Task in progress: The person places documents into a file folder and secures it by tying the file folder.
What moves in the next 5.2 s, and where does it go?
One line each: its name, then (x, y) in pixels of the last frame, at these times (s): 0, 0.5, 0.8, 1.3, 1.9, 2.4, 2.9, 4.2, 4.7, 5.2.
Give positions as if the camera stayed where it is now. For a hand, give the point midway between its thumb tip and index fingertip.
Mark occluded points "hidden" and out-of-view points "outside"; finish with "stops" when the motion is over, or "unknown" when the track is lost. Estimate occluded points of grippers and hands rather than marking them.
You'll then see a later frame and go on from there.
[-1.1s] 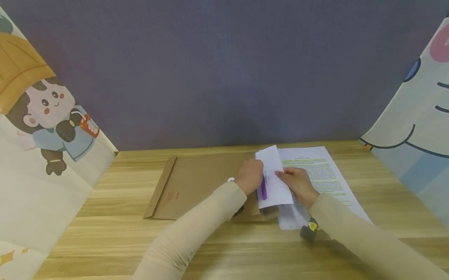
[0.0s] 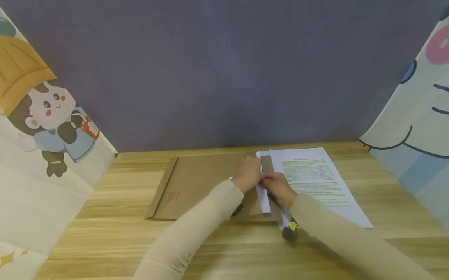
white sheet with yellow highlighting: (314, 184) (314, 184) (314, 184) (314, 184) (314, 184) (314, 184) (314, 184) (317, 182) (323, 175) (310, 175)
right hand: (261, 183) (255, 184) (254, 184) (264, 179) (316, 173) (346, 186) (348, 190) (348, 189) (356, 187) unknown

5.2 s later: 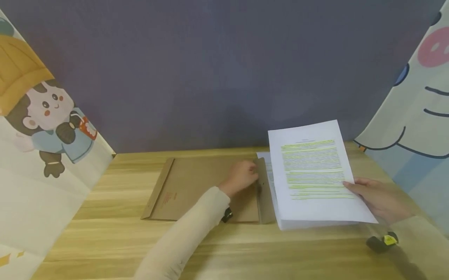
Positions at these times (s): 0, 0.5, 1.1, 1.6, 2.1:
white sheet with yellow highlighting: (303, 174) (288, 174) (267, 179) (264, 179) (243, 156)
left hand: (259, 175) (241, 171) (234, 178) (233, 180) (221, 169)

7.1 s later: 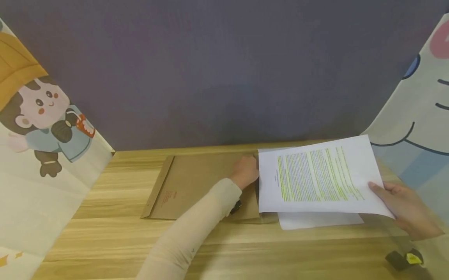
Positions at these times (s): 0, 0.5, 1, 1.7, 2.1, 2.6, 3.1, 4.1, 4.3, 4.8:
white sheet with yellow highlighting: (320, 177) (314, 179) (307, 175) (288, 169) (282, 168) (277, 168) (271, 168) (263, 171) (261, 171) (258, 187)
left hand: (256, 172) (256, 171) (256, 169) (255, 169) (255, 168) (255, 167) (253, 167) stops
right hand: (377, 185) (369, 188) (356, 183) (333, 173) (318, 172) (300, 172) (287, 172) (269, 172) (265, 173) (256, 182)

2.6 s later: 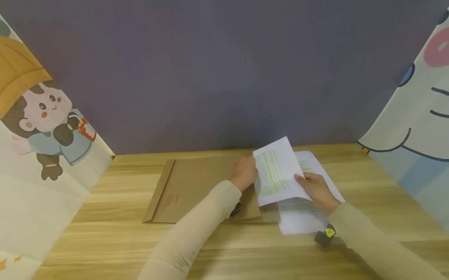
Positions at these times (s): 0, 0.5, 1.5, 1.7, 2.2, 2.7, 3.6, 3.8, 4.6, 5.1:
white sheet with yellow highlighting: (276, 172) (271, 173) (263, 175) (261, 176) (257, 191) (253, 188) hidden hidden hidden hidden
right hand: (299, 176) (287, 177) (268, 176) (265, 177) (256, 186) (251, 190) (309, 179) (324, 179) (333, 187) (335, 186)

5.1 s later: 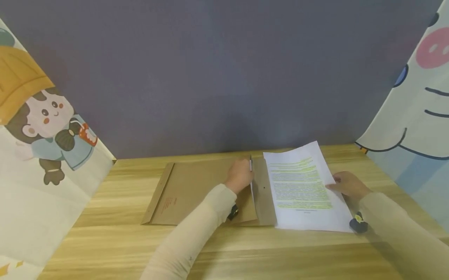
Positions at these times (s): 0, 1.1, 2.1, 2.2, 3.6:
white sheet with yellow highlighting: (301, 187) (323, 172) (268, 176) (265, 176) (239, 147)
left hand: (251, 174) (255, 180) (232, 170) (231, 171) (223, 171)
right hand: (333, 186) (362, 172) (301, 170) (299, 170) (280, 173)

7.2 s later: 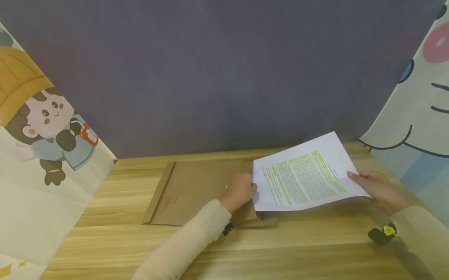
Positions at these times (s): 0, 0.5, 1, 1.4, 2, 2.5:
white sheet with yellow highlighting: hidden hidden (307, 176) (301, 178) (287, 180) (274, 179)

